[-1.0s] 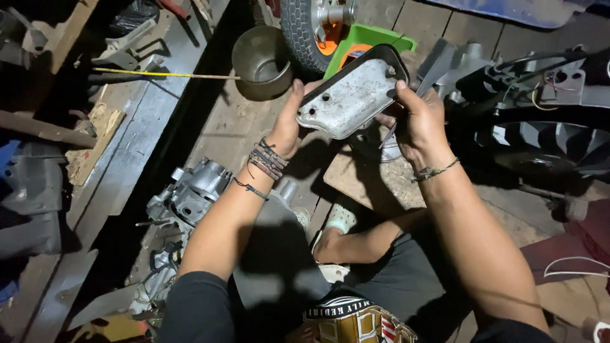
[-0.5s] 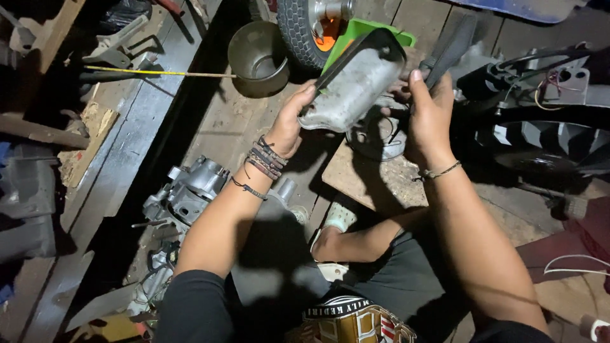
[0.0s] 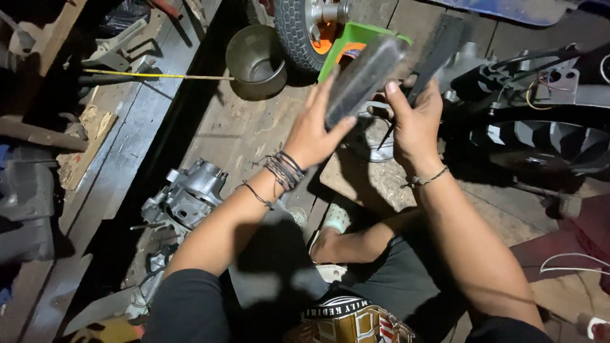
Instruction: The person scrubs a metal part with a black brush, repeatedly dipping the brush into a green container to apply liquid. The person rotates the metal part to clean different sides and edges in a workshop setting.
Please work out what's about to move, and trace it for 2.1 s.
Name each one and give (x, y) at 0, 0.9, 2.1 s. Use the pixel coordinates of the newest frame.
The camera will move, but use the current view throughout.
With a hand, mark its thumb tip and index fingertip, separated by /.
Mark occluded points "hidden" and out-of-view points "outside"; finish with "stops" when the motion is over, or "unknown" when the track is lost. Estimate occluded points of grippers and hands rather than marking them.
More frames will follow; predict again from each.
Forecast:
oblong metal cover: (362, 81) (318, 88) (326, 94)
black brush: (437, 57) (375, 76) (356, 80)
left hand: (352, 117)/(336, 67) (342, 108)/(301, 61) (346, 124)/(311, 65)
right hand: (391, 88)/(406, 84) (369, 111)/(368, 86) (369, 103)/(374, 117)

